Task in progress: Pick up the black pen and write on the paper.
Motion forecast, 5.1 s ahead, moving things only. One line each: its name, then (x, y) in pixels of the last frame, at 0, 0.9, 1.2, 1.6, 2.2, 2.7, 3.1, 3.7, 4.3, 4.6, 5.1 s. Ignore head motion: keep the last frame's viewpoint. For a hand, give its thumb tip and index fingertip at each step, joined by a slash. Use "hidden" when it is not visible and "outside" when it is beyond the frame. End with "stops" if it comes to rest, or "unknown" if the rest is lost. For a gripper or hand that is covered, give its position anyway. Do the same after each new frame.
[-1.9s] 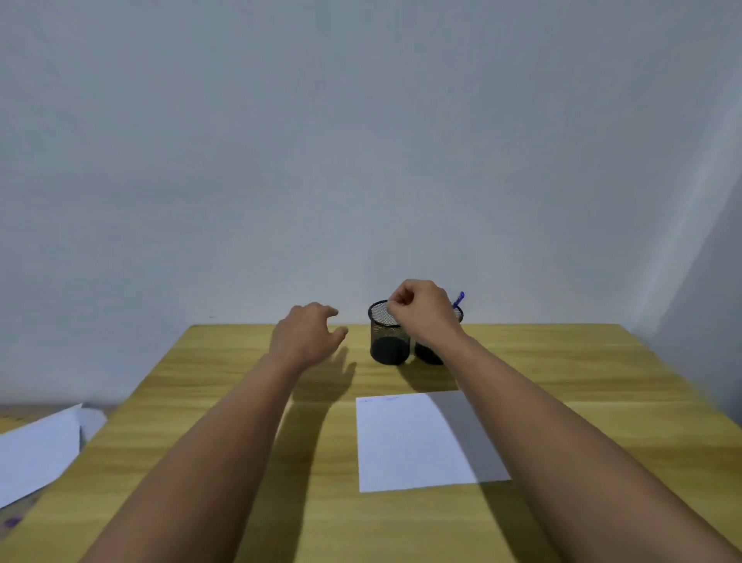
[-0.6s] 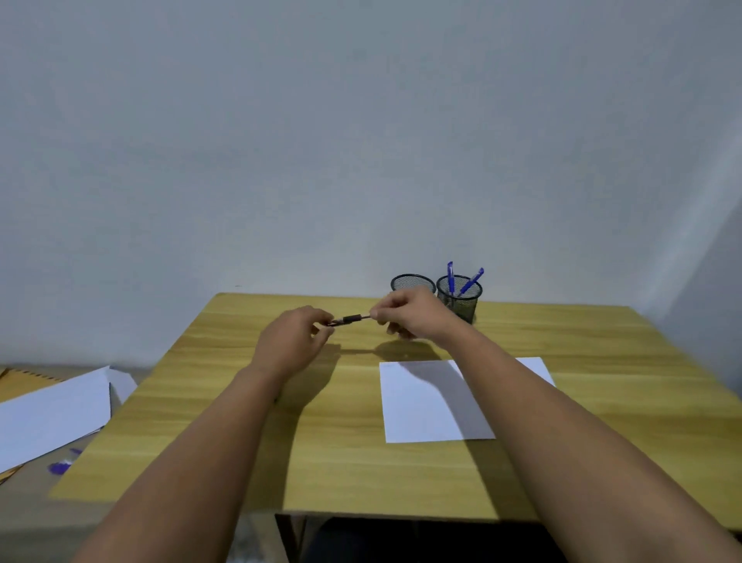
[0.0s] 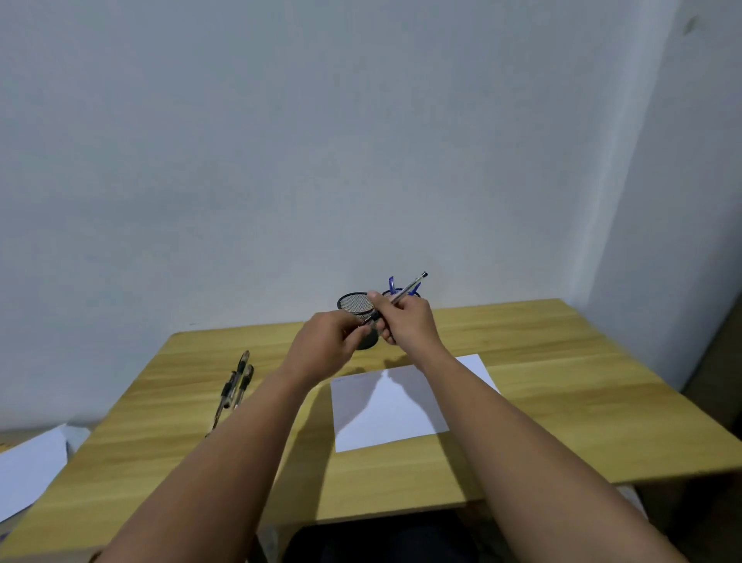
black gel pen: (395, 298) (430, 329) (401, 350) (399, 353) (396, 354) (398, 353) (398, 353) (398, 351) (399, 351) (400, 350) (416, 338)
pen cap with black clip: (292, 354) (310, 364) stops
left hand: (366, 328)/(359, 341) (305, 370)/(302, 354) (344, 400)/(335, 373) (345, 407)/(335, 378) stops
right hand: (373, 292)/(375, 318) (404, 322)/(409, 336) (372, 347)/(385, 366) (372, 353)/(385, 370) (372, 354)/(384, 371) (375, 356)/(385, 372) (378, 355)/(389, 371) (381, 357)/(394, 369) (384, 359)/(397, 370) (388, 356)/(396, 367) (385, 331)/(393, 346)

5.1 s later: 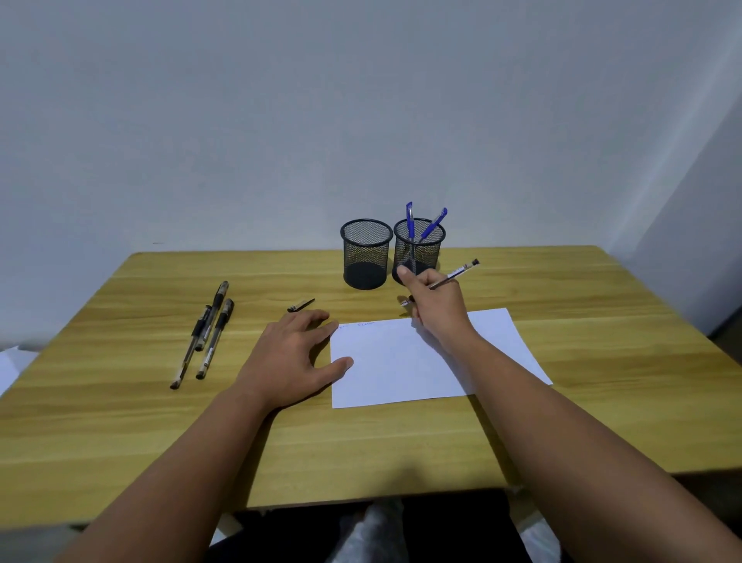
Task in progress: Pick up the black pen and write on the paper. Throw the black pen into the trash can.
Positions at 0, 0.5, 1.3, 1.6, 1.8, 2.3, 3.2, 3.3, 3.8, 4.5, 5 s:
black gel pen: (441, 282) (428, 238) (378, 282) (385, 276) (390, 283) (460, 261) outside outside hidden hidden hidden
black gel pen: (216, 338) (216, 338) (216, 338) (216, 338) (216, 338) (216, 338) (216, 338) (216, 338) (216, 338) (216, 338) (152, 331)
pen cap with black clip: (301, 305) (305, 303) (322, 281) (326, 282) (343, 287) (424, 243) hidden hidden hidden hidden hidden
left hand: (347, 359)/(337, 321) (305, 300)/(296, 279) (314, 287)/(319, 289) (317, 289)/(323, 293) (331, 291)/(339, 295) (404, 238)/(409, 242) outside/(704, 397) outside/(703, 389) outside/(696, 395) (357, 290)/(345, 279) (194, 314)/(195, 308)
right hand: (401, 270)/(409, 290) (427, 223)/(426, 236) (381, 282)/(374, 279) (387, 276)/(381, 273) (392, 286)/(387, 281) (468, 276)/(465, 267) outside outside outside (482, 292)/(476, 305) (214, 320)/(239, 325)

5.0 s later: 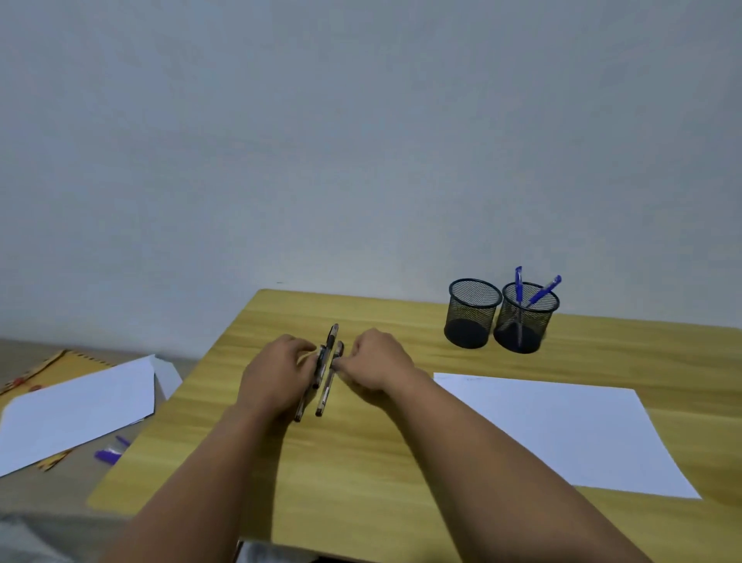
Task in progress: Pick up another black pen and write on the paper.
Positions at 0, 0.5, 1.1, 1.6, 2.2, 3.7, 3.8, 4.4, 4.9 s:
black gel pen: (329, 378) (371, 368) (485, 328) (545, 299) (664, 300) (544, 362) (547, 356) (534, 367) (537, 365)
pen cap with black clip: hidden (353, 342) (455, 331) (435, 338) (414, 346) (407, 362) stops
left hand: (316, 354)/(315, 348) (321, 351)/(319, 334) (448, 339)/(447, 335) (518, 324)/(505, 342) (414, 347)/(414, 355) (465, 414)/(451, 373) stops
right hand: (333, 362)/(354, 370) (359, 359)/(376, 358) (493, 323)/(485, 328) (532, 291)/(525, 308) (655, 291)/(638, 302) (511, 346)/(526, 376) (513, 342)/(528, 367) (495, 363)/(513, 386) (502, 362)/(514, 382)

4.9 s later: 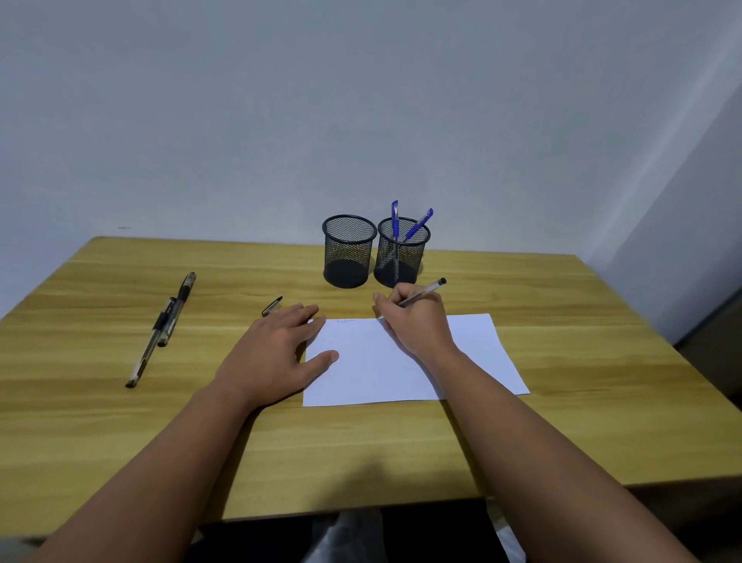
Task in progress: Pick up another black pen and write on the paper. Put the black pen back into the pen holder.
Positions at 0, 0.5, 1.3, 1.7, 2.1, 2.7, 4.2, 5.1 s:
black gel pen: (412, 298) (410, 299) (414, 298) (414, 296) (456, 292) (457, 285) (383, 279) (391, 254)
pen cap with black clip: (271, 306) (271, 306) (271, 306) (271, 306) (271, 306) (271, 306) (308, 271) (350, 247)
left hand: (333, 352)/(324, 315) (332, 352)/(324, 315) (333, 352)/(324, 315) (332, 353)/(324, 316) (332, 352)/(324, 315) (332, 356)/(322, 317) (291, 265)/(304, 269) (336, 235)/(340, 254)
right hand: (377, 298)/(388, 317) (382, 298)/(392, 318) (389, 297)/(397, 318) (394, 301)/(405, 319) (421, 290)/(429, 303) (420, 262)/(426, 290) (386, 285)/(384, 276) (388, 264)/(384, 258)

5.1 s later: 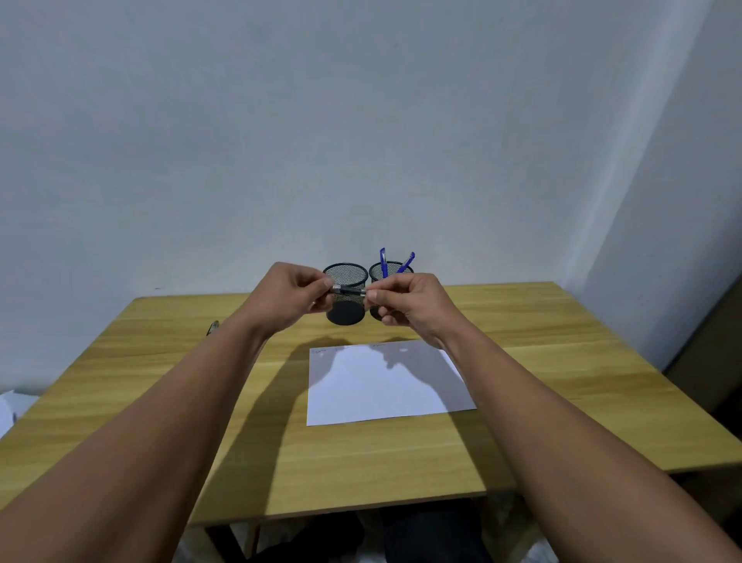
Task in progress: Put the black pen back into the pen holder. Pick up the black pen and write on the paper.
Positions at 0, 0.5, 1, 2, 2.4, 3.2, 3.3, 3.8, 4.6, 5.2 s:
black gel pen: (369, 293) (371, 230) (350, 257) (343, 279) stops
black gel pen: (213, 329) (213, 329) (213, 329) (213, 329) (206, 348) (286, 274) (304, 263) (432, 221) (436, 296) (420, 327)
pen cap with black clip: (340, 289) (367, 202) (349, 234) (340, 256) stops
pen cap with black clip: hidden hidden hidden (207, 326) (223, 317) (260, 294) (278, 290) (275, 326) (267, 342) (261, 355)
left hand: (328, 281)/(332, 295) (339, 252)/(319, 240) (359, 293)/(332, 275) (207, 340)/(195, 329) (190, 356)/(189, 348) (261, 301)/(265, 303) (281, 295)/(285, 298) (279, 331)/(276, 347) (311, 355)/(308, 337) (329, 373)/(327, 348)
right hand: (371, 301)/(368, 296) (369, 248)/(376, 239) (348, 263)/(353, 259) (232, 324)/(235, 331) (208, 340)/(221, 334) (300, 265)/(293, 274) (305, 257)/(302, 266) (424, 219)/(412, 230) (413, 286)/(416, 306) (394, 326)/(402, 341)

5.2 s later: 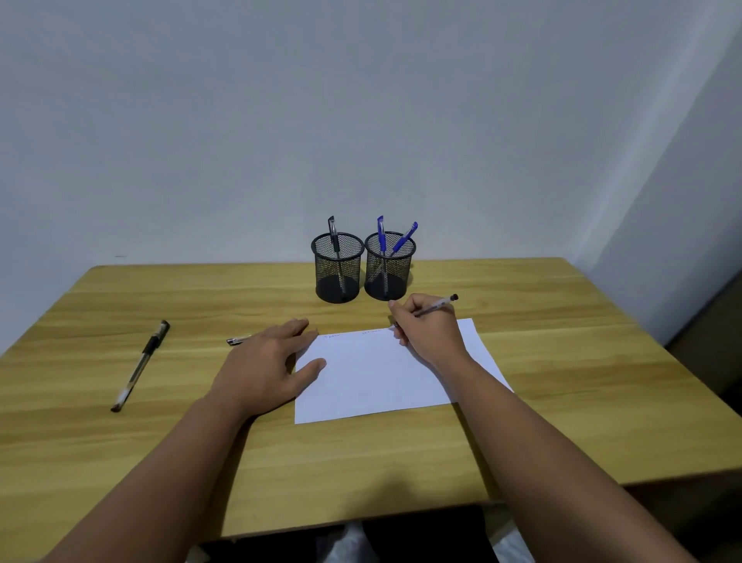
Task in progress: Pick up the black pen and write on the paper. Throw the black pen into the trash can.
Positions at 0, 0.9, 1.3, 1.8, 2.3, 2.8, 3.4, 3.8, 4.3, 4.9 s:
black gel pen: (424, 310) (420, 314) (424, 311) (427, 310) (426, 308) (445, 298) (410, 285) (358, 309) (339, 321) (339, 321)
pen cap with black clip: (238, 340) (238, 340) (238, 340) (238, 340) (238, 340) (238, 340) (250, 340) (251, 332) (277, 316) (298, 313)
left hand: (319, 361)/(317, 330) (317, 361)/(316, 333) (317, 362)/(317, 332) (318, 361)/(317, 333) (318, 362)/(316, 332) (321, 360)/(316, 330) (246, 344)/(256, 331) (248, 338)/(255, 335) (263, 319)/(271, 313) (284, 313)/(285, 308)
right hand: (392, 306)/(402, 324) (390, 308)/(400, 330) (399, 308)/(408, 329) (402, 307)/(408, 330) (406, 307)/(419, 328) (414, 286)/(422, 309) (400, 267)/(399, 284) (361, 310)/(358, 305) (339, 322)/(337, 316) (339, 324)/(340, 319)

